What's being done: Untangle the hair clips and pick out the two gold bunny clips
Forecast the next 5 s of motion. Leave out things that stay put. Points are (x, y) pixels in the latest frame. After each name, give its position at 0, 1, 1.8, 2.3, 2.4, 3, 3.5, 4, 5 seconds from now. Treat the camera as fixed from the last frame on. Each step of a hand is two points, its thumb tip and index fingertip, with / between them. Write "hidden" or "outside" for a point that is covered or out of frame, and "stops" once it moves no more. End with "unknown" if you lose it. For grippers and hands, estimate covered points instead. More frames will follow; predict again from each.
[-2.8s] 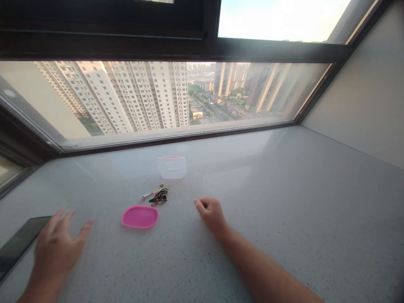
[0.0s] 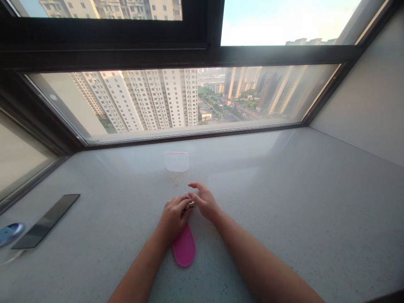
pink oval lid: (184, 247) (185, 242) (171, 247) stops
black snap hair clip: (162, 187) (162, 187) (163, 203) (163, 216) (162, 220) stops
long gold alligator clip: (155, 182) (155, 182) (170, 205) (170, 209) stops
clear plastic container: (177, 161) (177, 161) (177, 161) (177, 161) (177, 161) (177, 161) (177, 161) (177, 161) (190, 169)
left hand: (190, 208)/(194, 202) (179, 257)/(186, 247) (169, 208)/(169, 204) (177, 183)/(178, 177) (178, 184)/(180, 178) (178, 179)/(182, 178) (184, 182)/(191, 192) (164, 168)/(163, 168) (188, 176)/(190, 174)
right hand: (191, 193)/(189, 186) (186, 205)/(183, 205) (192, 211)/(178, 201) (186, 222)/(168, 217) (184, 223)/(167, 218) (200, 183)/(193, 178) (204, 179)/(198, 175) (186, 194)/(182, 186) (177, 216)/(173, 205)

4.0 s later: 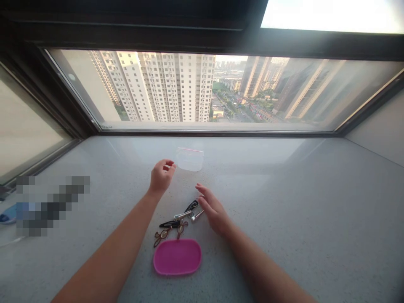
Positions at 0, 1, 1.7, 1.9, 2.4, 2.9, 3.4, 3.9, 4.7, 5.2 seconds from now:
gold bunny hair clip: (160, 237) (160, 237) (160, 237) (160, 237) (161, 242) (167, 249) (169, 245) (173, 246) (152, 220) (153, 213)
gold bunny hair clip: (181, 228) (181, 228) (181, 228) (181, 228) (178, 235) (177, 236) (186, 225) (196, 214) (194, 207) (199, 204)
clear plastic container: (190, 159) (204, 170) (195, 173) stops
left hand: (176, 165)/(175, 165) (201, 177)/(204, 175) (190, 182)/(192, 177) (181, 195)/(182, 195) (162, 234)/(163, 237) (165, 242)/(166, 244) (165, 238)/(169, 237) (173, 237)/(177, 243) (161, 205)/(155, 205) (169, 201)/(167, 202)
right hand: (199, 199)/(195, 188) (188, 224)/(184, 210) (201, 207)/(200, 203) (197, 218)/(196, 217) (185, 232)/(173, 236) (182, 238)/(177, 237) (181, 229)/(180, 229) (193, 212)/(189, 200) (203, 206)/(203, 203) (201, 207)/(200, 204)

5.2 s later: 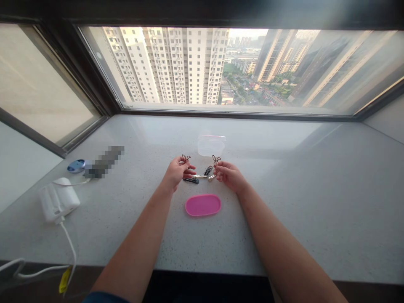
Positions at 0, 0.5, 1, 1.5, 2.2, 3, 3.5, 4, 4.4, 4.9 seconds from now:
gold bunny hair clip: (185, 162) (195, 159) (202, 158) (204, 157) (206, 156) (202, 152) (202, 153) (205, 152) stops
gold bunny hair clip: (217, 162) (215, 163) (214, 164) (213, 164) (213, 157) (210, 155) (211, 154) (213, 153) stops
left hand: (191, 163)/(189, 163) (200, 161)/(196, 162) (205, 162)/(204, 161) (206, 159)/(205, 160) (206, 149)/(206, 157) (200, 145)/(202, 152) (202, 148)/(204, 150) (207, 150)/(211, 151) (204, 158)/(212, 152) (206, 158)/(211, 155)
right hand: (217, 168)/(215, 167) (212, 166)/(212, 166) (213, 170)/(211, 168) (214, 168)/(209, 167) (212, 161)/(210, 163) (208, 161)/(206, 161) (209, 159)/(207, 160) (213, 158)/(211, 161) (216, 160)/(212, 163) (218, 161)/(212, 162)

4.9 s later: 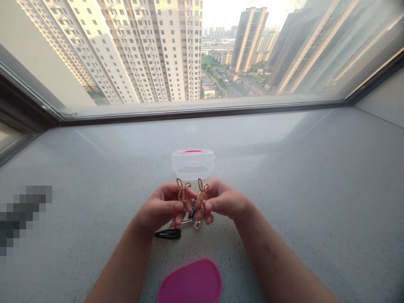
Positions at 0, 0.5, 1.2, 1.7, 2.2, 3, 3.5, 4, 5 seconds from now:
gold bunny hair clip: (183, 194) (183, 191) (180, 198) (184, 203) (185, 205) (186, 208) (186, 211) stops
gold bunny hair clip: (203, 194) (201, 193) (203, 200) (203, 205) (203, 208) (204, 203) (205, 211) (203, 210) (203, 214)
left hand: (184, 207)/(194, 196) (181, 205)/(193, 195) (177, 211)/(190, 207) (181, 216)/(189, 223) unknown
right hand: (207, 209)/(198, 208) (203, 206)/(196, 206) (207, 212)/(198, 213) (207, 217)/(193, 220) (207, 224)/(195, 222) (208, 218)/(198, 219) (208, 229)/(200, 227) (206, 228)/(196, 226) (207, 234)/(199, 230)

